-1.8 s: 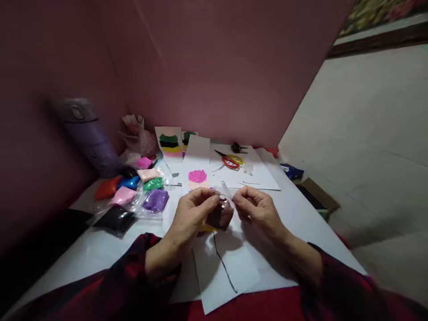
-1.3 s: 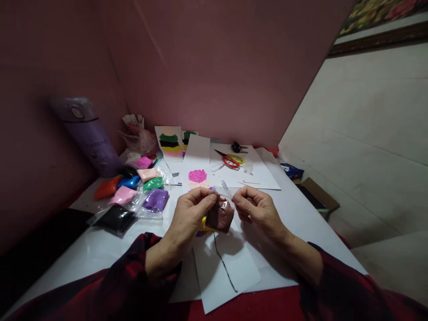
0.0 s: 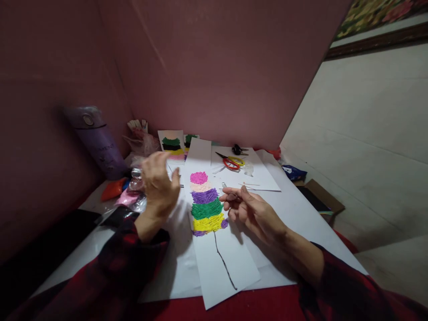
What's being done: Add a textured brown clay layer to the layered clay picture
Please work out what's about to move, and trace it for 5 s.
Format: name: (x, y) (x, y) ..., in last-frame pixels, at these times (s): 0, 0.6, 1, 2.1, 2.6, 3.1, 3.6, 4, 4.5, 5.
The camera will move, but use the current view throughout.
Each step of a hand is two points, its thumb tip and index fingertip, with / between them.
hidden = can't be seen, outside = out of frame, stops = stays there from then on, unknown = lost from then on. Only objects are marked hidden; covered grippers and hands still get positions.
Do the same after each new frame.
small piece of brown clay: (232, 197) (222, 199) (222, 205) stops
left hand: (178, 168)/(176, 154) (223, 195)/(223, 194) (228, 199)/(224, 199) (228, 199)/(227, 201) (233, 207)/(231, 202) (226, 200)/(224, 196) (231, 201)/(223, 202) (230, 201)/(226, 203) (229, 201)/(223, 201) (229, 203)/(222, 205)
right hand: (241, 182)/(226, 190) (230, 196)/(227, 192) (224, 211)/(224, 205) (229, 205)/(228, 205) (233, 204)/(228, 200) (226, 208)/(229, 202) (228, 207)/(225, 206) (229, 206)/(225, 203) (229, 205)/(225, 205) (231, 207)/(224, 208)

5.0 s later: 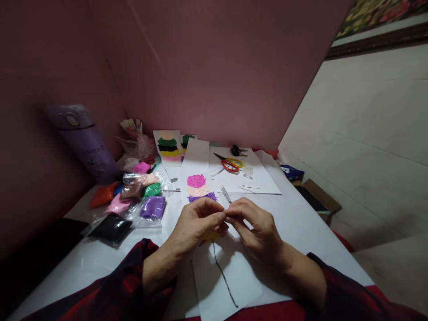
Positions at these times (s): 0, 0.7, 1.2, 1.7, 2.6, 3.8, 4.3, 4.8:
plastic bag of brown clay: (131, 189) (131, 189) (131, 189) (131, 189) (131, 189) (131, 189) (133, 190) (152, 203)
small piece of brown clay: (225, 215) (225, 216) (221, 210) (219, 210) (226, 215) (234, 201) hidden hidden
left hand: (229, 212)/(221, 213) (231, 216)/(218, 214) (225, 204)/(222, 208) (227, 210)/(222, 206) (233, 215)/(222, 216) (193, 187)/(194, 184) (130, 179)/(128, 185) unknown
right hand: (231, 216)/(224, 218) (231, 215)/(228, 219) (232, 211)/(228, 211) (233, 210)/(226, 204) (231, 214)/(227, 219) (233, 199)/(231, 200) (240, 193)/(233, 208) (235, 199)/(229, 210)

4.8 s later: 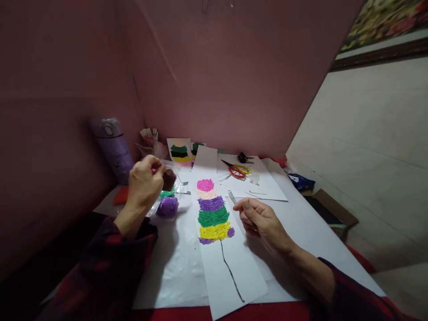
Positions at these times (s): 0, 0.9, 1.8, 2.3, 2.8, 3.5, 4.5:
plastic bag of brown clay: (167, 200) (215, 233) (226, 211) (223, 213) (227, 214) (224, 204) (223, 211)
right hand: (242, 199)/(236, 210) (231, 214)/(233, 225) (235, 217)/(234, 224) (235, 220)/(238, 228) (237, 222)/(236, 232) (232, 223)/(239, 236) (239, 226)/(238, 238)

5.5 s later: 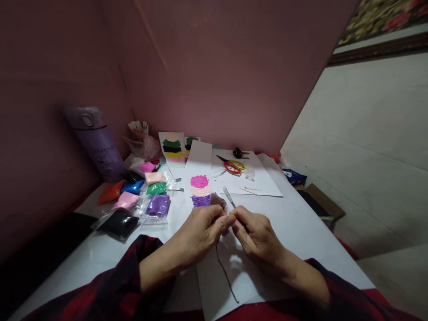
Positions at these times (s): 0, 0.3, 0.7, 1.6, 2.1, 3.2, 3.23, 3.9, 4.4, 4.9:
plastic bag of brown clay: (219, 205) (219, 208) (218, 206) (217, 208) (225, 215) (224, 216) (224, 214) (217, 228) (215, 231) (214, 232)
left hand: (232, 216)/(223, 232) (227, 219)/(223, 232) (222, 225)/(217, 232) (219, 213)/(215, 226) (227, 221)/(222, 234) (224, 200)/(221, 215) (222, 198)/(220, 207) (227, 200)/(227, 216) stops
right hand: (234, 219)/(231, 230) (232, 218)/(229, 230) (232, 223)/(233, 237) (246, 218)/(243, 212) (238, 217)/(234, 214) (240, 219)/(231, 219) (241, 219)/(232, 218) (233, 227)/(228, 216) (230, 221)/(227, 219) (228, 225)/(229, 223)

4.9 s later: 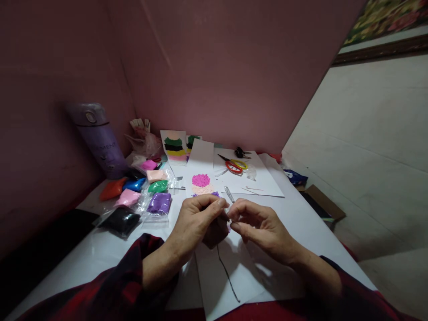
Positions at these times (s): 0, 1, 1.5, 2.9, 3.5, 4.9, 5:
right hand: (231, 224)/(231, 222) (233, 222)/(226, 213) (230, 228)/(224, 225) (230, 219)/(227, 214) (230, 220)/(226, 213) (229, 221)/(231, 221) (229, 220)/(228, 217)

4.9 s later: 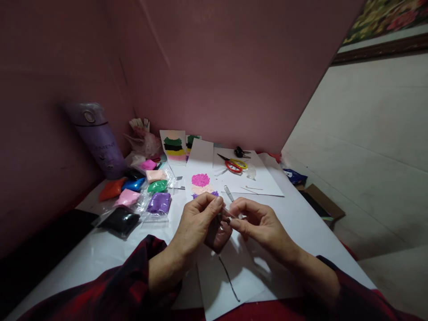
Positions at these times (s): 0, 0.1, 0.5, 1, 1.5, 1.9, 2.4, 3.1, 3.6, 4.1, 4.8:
plastic bag of brown clay: (219, 233) (218, 233) (218, 235) (218, 231) (230, 231) (231, 227) (232, 232) (235, 231) (230, 228) (190, 205) (151, 183)
left hand: (227, 196)/(222, 211) (226, 196)/(222, 211) (228, 196)/(220, 213) (225, 195)/(221, 210) (235, 210)/(230, 213) (233, 208)/(229, 210) (234, 211)/(231, 216) (233, 209)/(230, 214) (231, 205)/(228, 211) unknown
right hand: (229, 221)/(230, 221) (228, 220)/(227, 216) (228, 228)/(222, 221) (230, 217)/(233, 211) (236, 209)/(243, 199) (237, 209)/(241, 196) (236, 210)/(239, 196) (237, 208)/(242, 193) (239, 205)/(245, 194) (240, 196)/(249, 206) (243, 200)/(237, 205)

